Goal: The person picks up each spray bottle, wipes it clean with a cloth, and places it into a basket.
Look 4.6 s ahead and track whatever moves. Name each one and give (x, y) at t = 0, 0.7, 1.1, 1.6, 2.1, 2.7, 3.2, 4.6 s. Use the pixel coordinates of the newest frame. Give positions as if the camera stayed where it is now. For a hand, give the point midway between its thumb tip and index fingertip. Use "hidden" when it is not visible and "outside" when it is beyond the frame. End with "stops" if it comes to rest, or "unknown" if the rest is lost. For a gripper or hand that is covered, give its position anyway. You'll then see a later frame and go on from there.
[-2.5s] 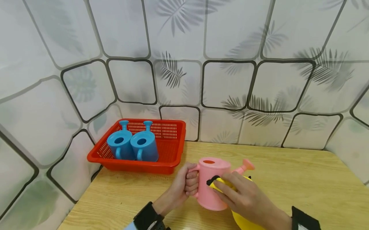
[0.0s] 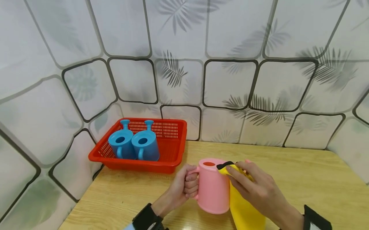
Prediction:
yellow cloth with black trim: (243, 208) (242, 208) (241, 209) (241, 211) (247, 191) (249, 192) (250, 192) (244, 208)
right hand: (228, 176) (229, 177) (228, 181) (224, 197) (226, 212) (227, 217) (227, 215) (237, 181)

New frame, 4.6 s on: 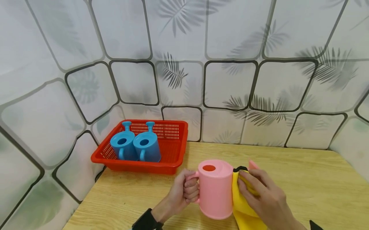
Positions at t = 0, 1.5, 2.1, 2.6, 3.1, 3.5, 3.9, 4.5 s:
pink watering can: (216, 189) (216, 185) (215, 187) (216, 188) (215, 179) (213, 146) (212, 137) (214, 139)
yellow cloth with black trim: (244, 208) (247, 211) (253, 204) (255, 205) (247, 213) (242, 204) (225, 188) (220, 192)
left hand: (191, 178) (188, 175) (188, 177) (189, 176) (190, 169) (189, 146) (193, 140) (195, 142)
right hand: (237, 180) (239, 188) (247, 175) (250, 174) (234, 184) (236, 165) (227, 149) (218, 159)

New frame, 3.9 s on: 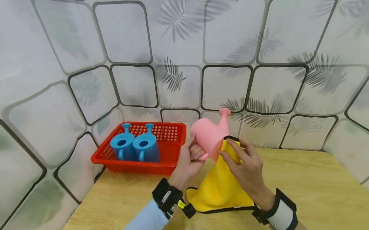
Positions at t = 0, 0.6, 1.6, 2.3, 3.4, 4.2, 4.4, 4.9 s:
pink watering can: (209, 137) (212, 139) (211, 144) (211, 147) (212, 158) stops
yellow cloth with black trim: (222, 185) (217, 189) (222, 186) (218, 189) (213, 195) (217, 196) (215, 196) (211, 198)
left hand: (192, 140) (193, 143) (192, 145) (190, 149) (190, 159) (189, 162) stops
right hand: (223, 148) (215, 158) (229, 152) (223, 162) (220, 182) (229, 181) (226, 182) (214, 189)

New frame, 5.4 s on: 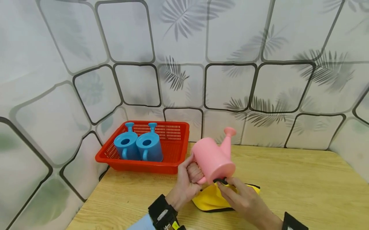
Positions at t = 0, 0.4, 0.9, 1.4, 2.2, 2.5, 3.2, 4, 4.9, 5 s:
pink watering can: (214, 160) (213, 161) (217, 167) (221, 172) (224, 179) (223, 180) (220, 179) (224, 186) (221, 180) (220, 179)
yellow cloth with black trim: (214, 199) (217, 198) (237, 191) (275, 170) (262, 170) (263, 168) (262, 170) (259, 196) (261, 168) (260, 168)
left hand: (191, 161) (190, 162) (196, 164) (204, 174) (209, 184) (209, 184) (205, 185) (204, 189) (205, 186) (205, 185)
right hand: (219, 189) (225, 185) (249, 165) (294, 132) (221, 169) (221, 176) (225, 189) (227, 171) (233, 189) (232, 192)

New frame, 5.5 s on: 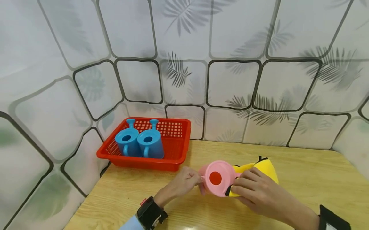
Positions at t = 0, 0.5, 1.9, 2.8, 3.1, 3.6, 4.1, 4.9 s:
pink watering can: (220, 178) (222, 180) (228, 187) (228, 190) (224, 186) (223, 184) (223, 185) (229, 194)
yellow cloth with black trim: (262, 169) (267, 170) (264, 196) (251, 168) (253, 176) (254, 177) (255, 178) (265, 199)
left hand: (203, 183) (205, 186) (209, 204) (209, 206) (210, 205) (209, 204) (209, 205) (212, 212)
right hand: (233, 192) (237, 185) (222, 172) (220, 177) (220, 200) (225, 209) (224, 200) (228, 175)

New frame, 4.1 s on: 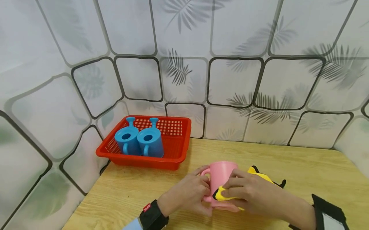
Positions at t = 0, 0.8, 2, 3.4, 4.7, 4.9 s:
pink watering can: (224, 185) (229, 194) (226, 189) (228, 194) (227, 191) (224, 189)
yellow cloth with black trim: (257, 178) (266, 199) (259, 183) (255, 200) (253, 193) (248, 196)
right hand: (225, 200) (228, 174) (224, 208) (228, 187) (234, 187) (233, 199)

